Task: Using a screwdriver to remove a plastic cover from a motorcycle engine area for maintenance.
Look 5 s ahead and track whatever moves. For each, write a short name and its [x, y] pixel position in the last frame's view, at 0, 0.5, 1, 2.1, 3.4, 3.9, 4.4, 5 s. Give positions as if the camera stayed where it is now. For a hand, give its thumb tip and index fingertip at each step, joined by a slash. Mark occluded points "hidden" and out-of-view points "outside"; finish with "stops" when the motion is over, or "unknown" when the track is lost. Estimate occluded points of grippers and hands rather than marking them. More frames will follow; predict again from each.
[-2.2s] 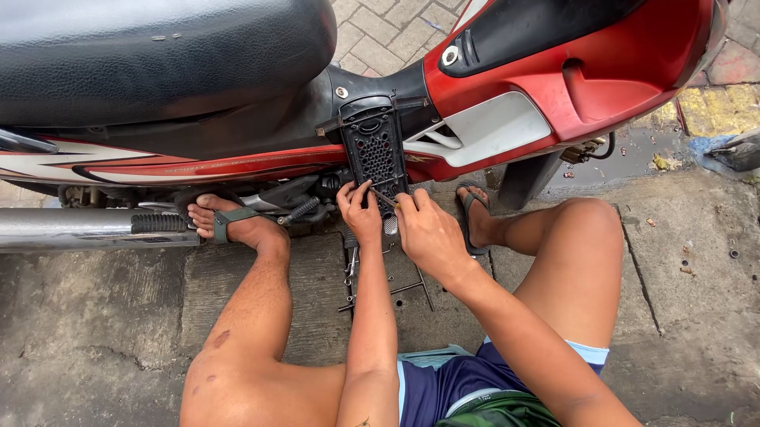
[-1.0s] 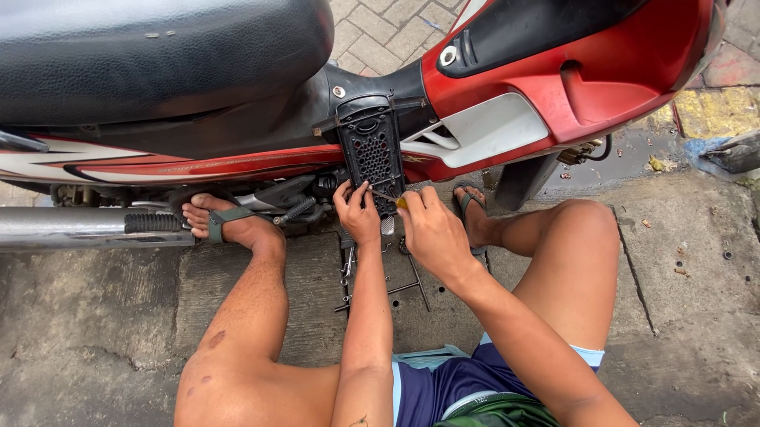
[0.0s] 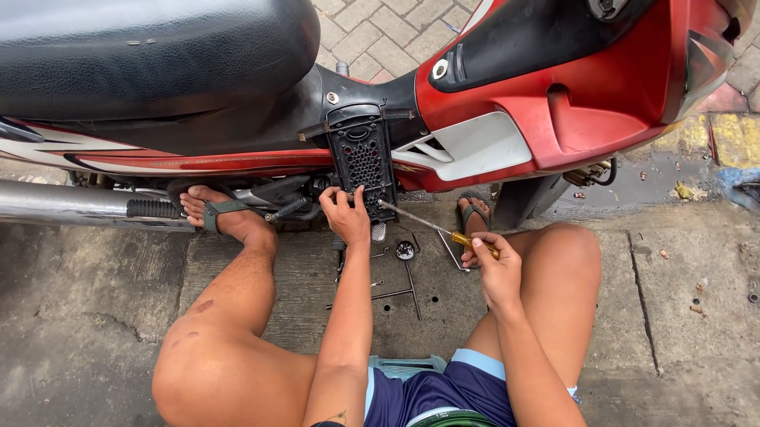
yellow-handled screwdriver: [439, 229] [441, 215] [443, 214] [443, 207] [410, 227] [414, 228] [417, 225] [422, 224]
right hand: [477, 241]/[474, 235] [483, 234]/[476, 229] [481, 240]/[473, 232] [480, 235]/[472, 228] [430, 256]/[424, 245] [433, 256]/[427, 244] [437, 255]/[430, 243] [440, 252]/[432, 242]

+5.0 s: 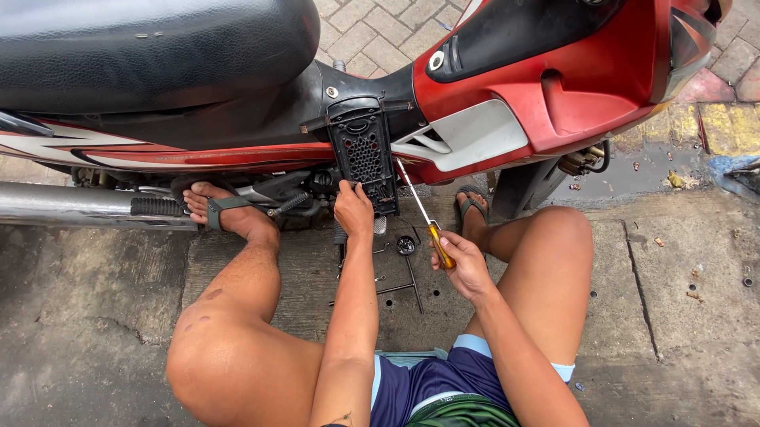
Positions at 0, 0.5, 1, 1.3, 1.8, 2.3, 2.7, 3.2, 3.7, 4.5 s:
yellow-handled screwdriver: [424, 213] [406, 227] [382, 250] [378, 244] [375, 242] [378, 235] [372, 229] [370, 227] [368, 232] [371, 236]
left hand: [355, 186]/[352, 189] [353, 204]/[362, 204] [358, 198]/[367, 199] [360, 198]/[369, 193] [357, 197]/[366, 191] [357, 197]/[366, 189] [352, 195]/[360, 195] [351, 197]/[359, 193] [352, 196]/[359, 193] [358, 192]/[364, 190]
right hand: [442, 240]/[434, 231] [423, 251]/[414, 246] [396, 267]/[386, 264] [392, 259]/[381, 257] [389, 255]/[378, 254] [389, 238]/[372, 243] [381, 231]/[366, 229] [376, 237]/[369, 233] [376, 236]/[365, 232] [373, 237]/[372, 233]

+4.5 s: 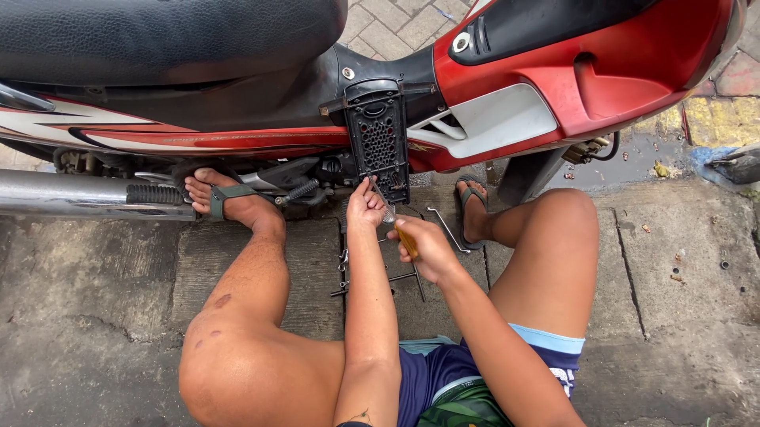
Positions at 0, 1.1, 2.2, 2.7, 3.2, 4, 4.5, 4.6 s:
right hand: [400, 221]/[394, 217] [416, 215]/[399, 209] [408, 215]/[399, 223] [405, 231]/[398, 210] [413, 217]/[400, 213] [398, 227]/[402, 203] [408, 223]/[403, 214] [406, 222]/[403, 213]

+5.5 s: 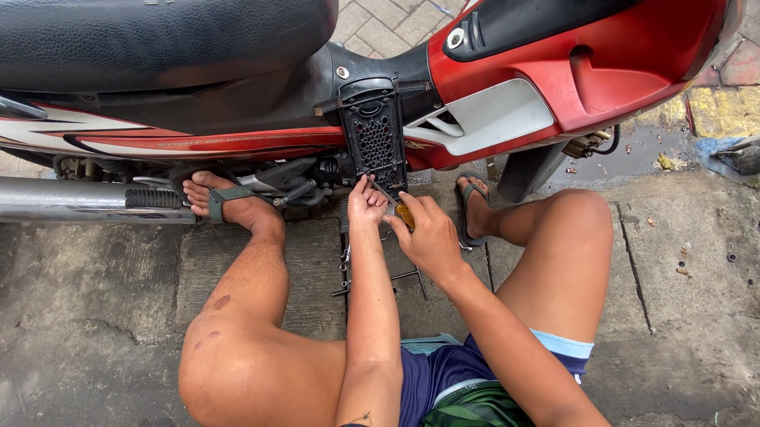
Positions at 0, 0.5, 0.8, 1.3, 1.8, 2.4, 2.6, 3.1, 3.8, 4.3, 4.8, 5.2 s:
right hand: [392, 216]/[401, 196] [395, 223]/[390, 212] [399, 223]/[388, 217] [395, 220]/[396, 203] [400, 222]/[396, 216] [402, 220]/[401, 205] [404, 224]/[396, 221] [397, 221]/[401, 206] [403, 217]/[407, 203] [390, 226]/[402, 202] [404, 226]/[396, 211] [406, 225]/[404, 212]

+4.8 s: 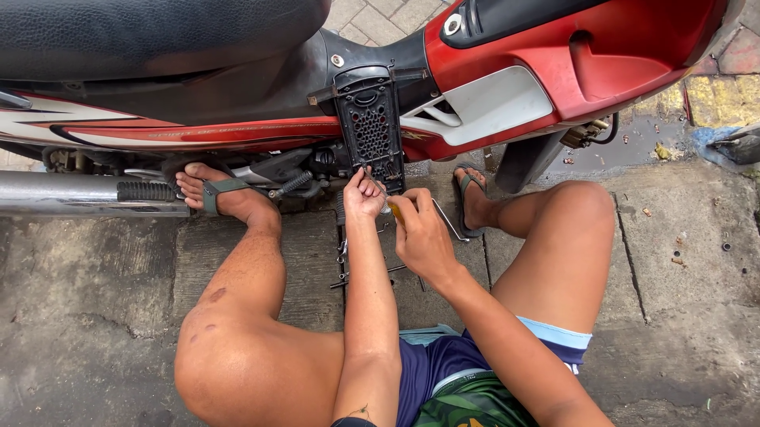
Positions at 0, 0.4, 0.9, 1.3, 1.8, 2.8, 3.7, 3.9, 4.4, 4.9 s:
yellow-handled screwdriver: [389, 204] [394, 201] [392, 207] [392, 208] [394, 202] [400, 201] [443, 223] [460, 205] stops
left hand: [363, 168]/[369, 166] [363, 169]/[369, 166] [363, 169]/[369, 166] [363, 169]/[369, 166] [363, 168]/[369, 166] [364, 169]/[370, 166] [399, 167]/[404, 170] [425, 184]/[425, 191] [407, 230]/[410, 236] [396, 218]/[402, 224]
right hand: [400, 216]/[392, 200] [402, 215]/[400, 201] [396, 221]/[393, 200] [400, 219]/[396, 208] [391, 213]/[403, 197] [419, 217]/[407, 210] [464, 254]/[459, 240] [467, 236]/[463, 235] [461, 233]/[462, 245] [455, 228]/[454, 237]

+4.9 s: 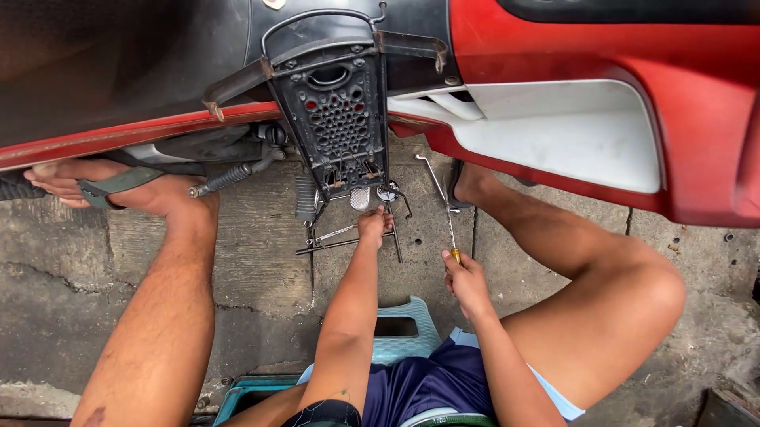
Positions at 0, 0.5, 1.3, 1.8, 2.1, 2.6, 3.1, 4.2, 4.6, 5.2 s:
yellow-handled screwdriver: [451, 229] [451, 232] [441, 216] [434, 196] [435, 191] [429, 197] [404, 214] [421, 213] [417, 208] [414, 212]
left hand: [380, 206]/[387, 212] [387, 218]/[391, 213] [371, 232]/[374, 231] [374, 181]/[362, 177] [285, 222]/[267, 186] [330, 233]/[323, 198] [331, 216]/[335, 170] [312, 215]/[310, 178] [317, 217]/[322, 177] [324, 185]/[344, 157]
right hand: [446, 253]/[444, 263] [445, 255]/[445, 264] [440, 239]/[434, 248] [434, 230]/[435, 246] [439, 230]/[440, 236] [430, 241]/[431, 219] [417, 249]/[408, 227] [426, 241]/[416, 217] [426, 239]/[414, 217] [420, 239]/[410, 218]

